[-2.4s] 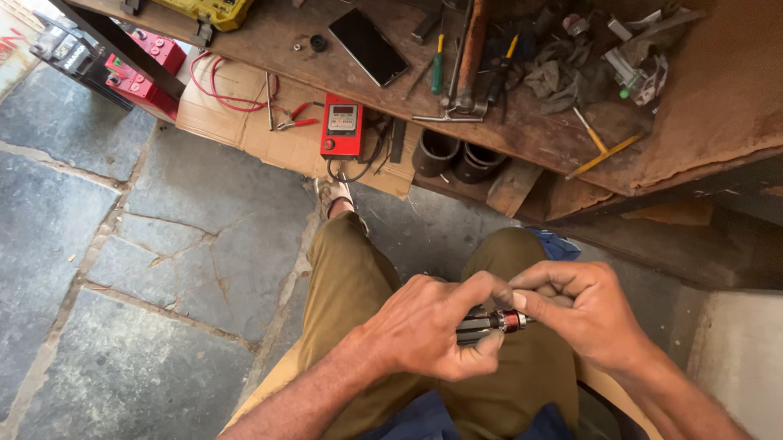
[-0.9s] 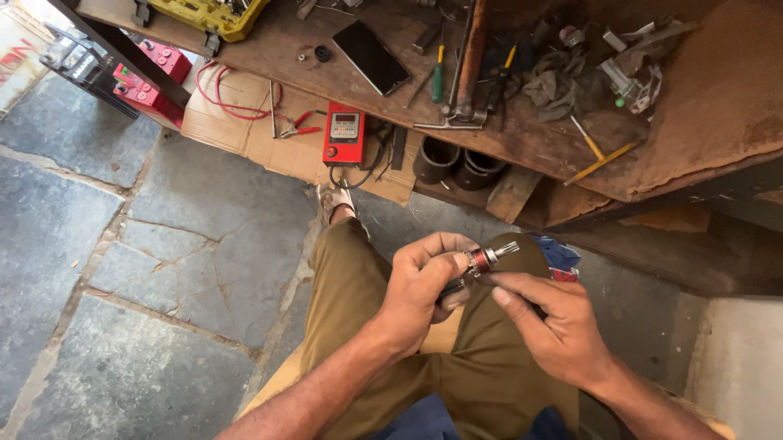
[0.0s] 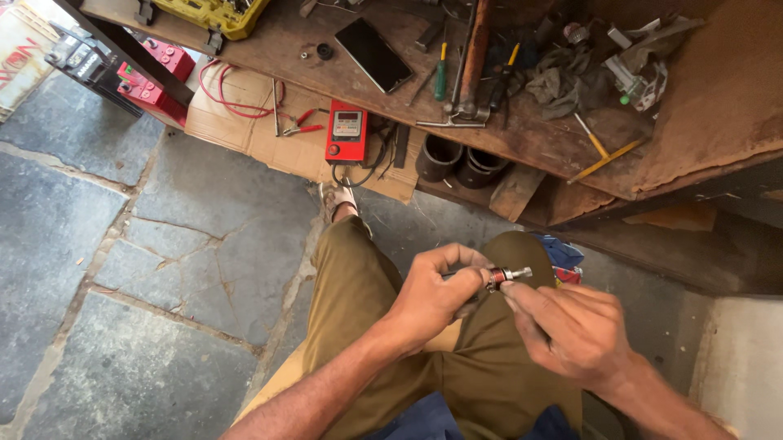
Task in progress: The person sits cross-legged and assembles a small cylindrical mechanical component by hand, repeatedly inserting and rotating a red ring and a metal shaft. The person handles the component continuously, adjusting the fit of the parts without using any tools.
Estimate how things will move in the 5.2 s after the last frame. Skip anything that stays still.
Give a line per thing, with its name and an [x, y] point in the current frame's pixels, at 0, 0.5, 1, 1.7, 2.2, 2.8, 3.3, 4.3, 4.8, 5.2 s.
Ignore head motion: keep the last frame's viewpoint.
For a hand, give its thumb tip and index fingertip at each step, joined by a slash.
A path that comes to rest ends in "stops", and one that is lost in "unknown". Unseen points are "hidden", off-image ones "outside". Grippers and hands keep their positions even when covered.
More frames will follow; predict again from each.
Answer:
small motor armature with red ring and metal shaft: [487, 279] [488, 286] [478, 284] [478, 301] [482, 309] [486, 323] [480, 279] [480, 272] [484, 282] [488, 291]
left hand: [486, 274]/[491, 273] [484, 281]/[490, 281] [485, 288]/[488, 279] [494, 316]/[486, 291] [499, 330]/[481, 287] [501, 344]/[506, 299] [498, 290]/[493, 273] [471, 258]/[472, 261] [482, 264]/[481, 271] [492, 276]/[486, 281]
right hand: [521, 303]/[514, 285] [516, 293]/[514, 275] [507, 297]/[505, 276] [513, 300]/[504, 286] [514, 301]/[506, 295] [515, 298]/[503, 299] [506, 289]/[496, 291] [499, 300]/[498, 289] [520, 291]/[513, 276] [519, 286]/[518, 270]

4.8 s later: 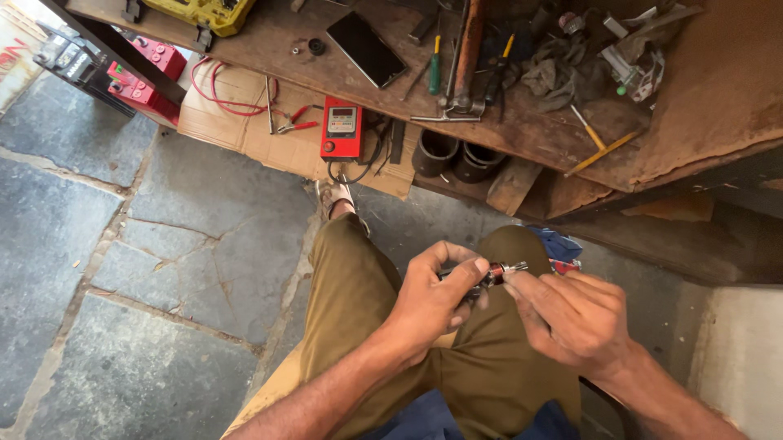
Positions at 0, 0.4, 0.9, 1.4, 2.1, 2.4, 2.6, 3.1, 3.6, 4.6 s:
small motor armature with red ring and metal shaft: [485, 277] [489, 287] [479, 282] [477, 287] [479, 295] [481, 306] [481, 311] [483, 314] [479, 304] [409, 196]
left hand: [482, 260]/[481, 267] [492, 271]/[487, 277] [503, 285]/[496, 273] [490, 305]/[481, 277] [496, 310]/[483, 266] [497, 323]/[482, 285] [495, 328]/[480, 287] [499, 332]/[483, 290] [498, 320]/[508, 287] [397, 193]/[410, 195]
right hand: [521, 286]/[514, 272] [521, 282]/[519, 265] [518, 285]/[514, 270] [512, 292]/[505, 274] [518, 288]/[511, 273] [516, 293]/[511, 283] [513, 297]/[508, 289] stops

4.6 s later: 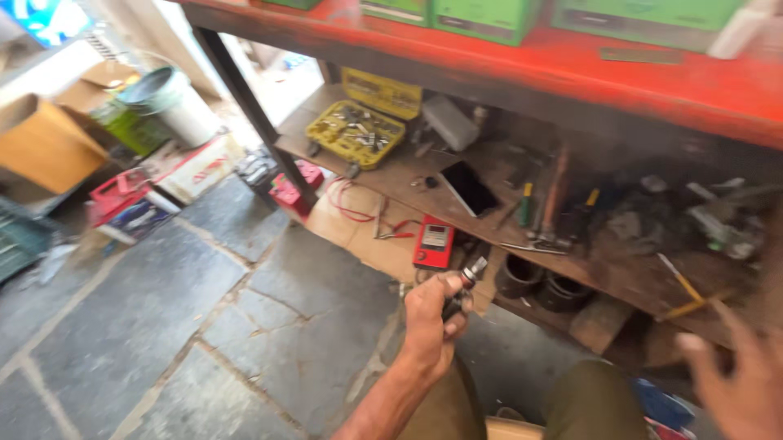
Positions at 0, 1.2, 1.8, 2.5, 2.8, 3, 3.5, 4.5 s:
small motor armature with red ring and metal shaft: [461, 285] [511, 347] [507, 344] [510, 338] [525, 350] [529, 362] [532, 372] [532, 390]
left hand: [451, 281]/[462, 284] [503, 336]/[511, 342] [499, 326]/[508, 329] [521, 335]/[511, 332] [527, 342]/[519, 350] [528, 348]/[524, 362] [533, 359]/[527, 374] [539, 386]/[533, 377]

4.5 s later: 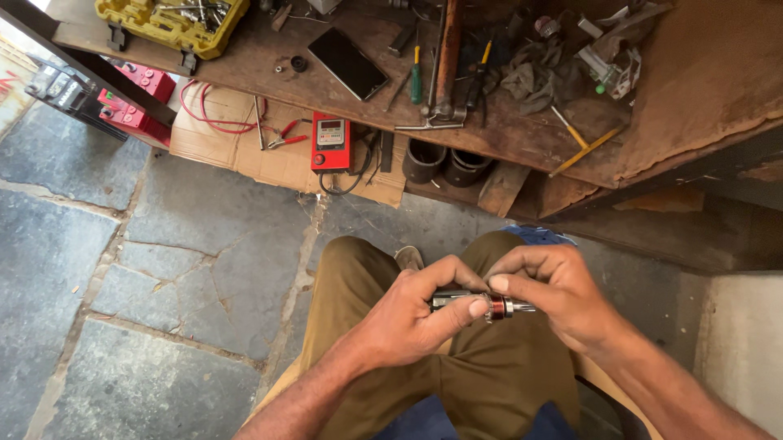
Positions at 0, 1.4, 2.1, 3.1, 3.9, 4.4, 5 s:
small motor armature with red ring and metal shaft: [478, 304] [462, 270] [471, 280] [479, 292] [478, 314] [460, 288] [448, 265]
left hand: [483, 306]/[478, 294] [450, 249]/[465, 270] [464, 258]/[476, 280] [476, 282]/[477, 285] [477, 307]/[482, 283] [450, 264]/[467, 274] [438, 243]/[452, 260]
right hand: [500, 282]/[492, 281] [487, 302]/[483, 287] [502, 286]/[500, 272] [504, 283]/[498, 270] [497, 293]/[488, 295] [486, 286]/[474, 289] [477, 308]/[471, 289]

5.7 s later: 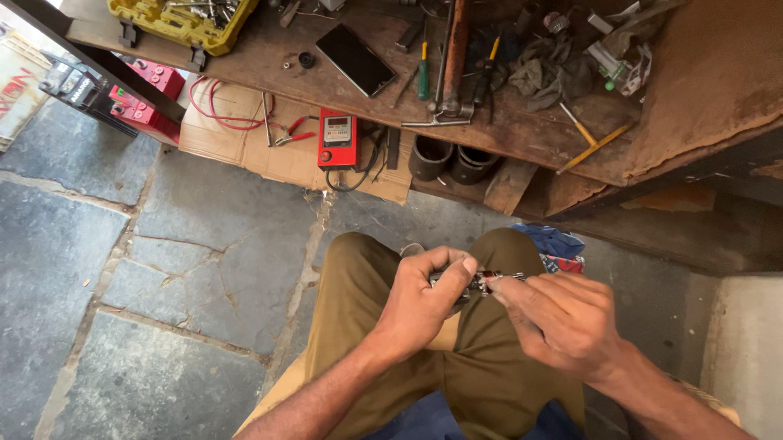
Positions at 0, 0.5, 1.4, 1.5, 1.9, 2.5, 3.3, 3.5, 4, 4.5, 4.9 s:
small motor armature with red ring and metal shaft: [473, 281] [480, 290] [482, 310] [483, 312] [475, 293] [459, 270] [468, 277] [469, 279] [471, 282] [482, 293] [476, 300]
left hand: [471, 262]/[478, 279] [477, 270]/[482, 284] [491, 310]/[483, 287] [488, 311]/[486, 287] [470, 279]/[479, 280] [450, 247]/[462, 274] [458, 255]/[459, 289] [459, 256]/[459, 291] [460, 258]/[467, 289] [479, 277]/[478, 291] [482, 295]/[475, 295]
right hand: [513, 296]/[500, 278] [511, 284]/[502, 268] [503, 285]/[496, 284] [503, 285]/[495, 286] [494, 290]/[482, 292] [485, 301]/[478, 288] [505, 287]/[500, 275] [505, 290]/[494, 276] [505, 293]/[497, 277] stops

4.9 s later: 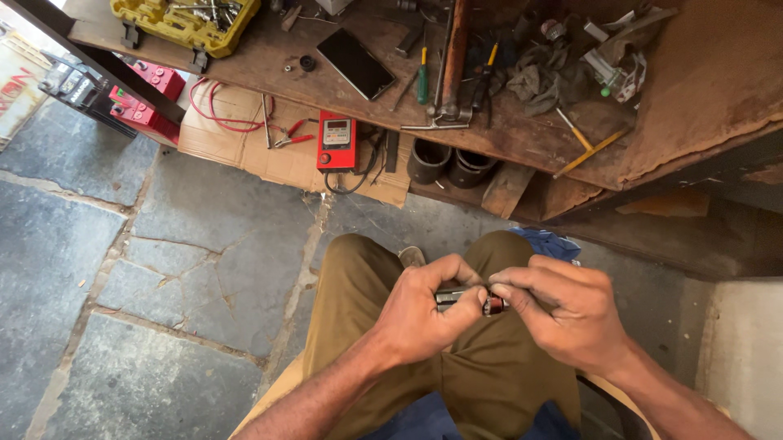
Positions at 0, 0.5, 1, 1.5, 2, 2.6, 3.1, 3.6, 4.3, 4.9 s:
small motor armature with red ring and metal shaft: [473, 301] [478, 321] [475, 308] [454, 269] [465, 279] [471, 289] [477, 296] [479, 316] stops
left hand: [480, 296]/[473, 296] [484, 323]/[478, 304] [471, 298]/[476, 294] [443, 247]/[455, 270] [454, 255]/[458, 287] [467, 266]/[467, 296] [477, 283]/[480, 290] [482, 311]/[478, 303] [487, 320]/[484, 293] [483, 318]/[483, 292]
right hand: [504, 289]/[500, 276] [500, 292]/[491, 292] [492, 298]/[480, 296] [479, 302]/[472, 284] [495, 295]/[494, 280] [494, 287]/[497, 272] [504, 283]/[502, 272] [501, 289]/[497, 288] [499, 295]/[493, 294] [498, 295]/[493, 296]

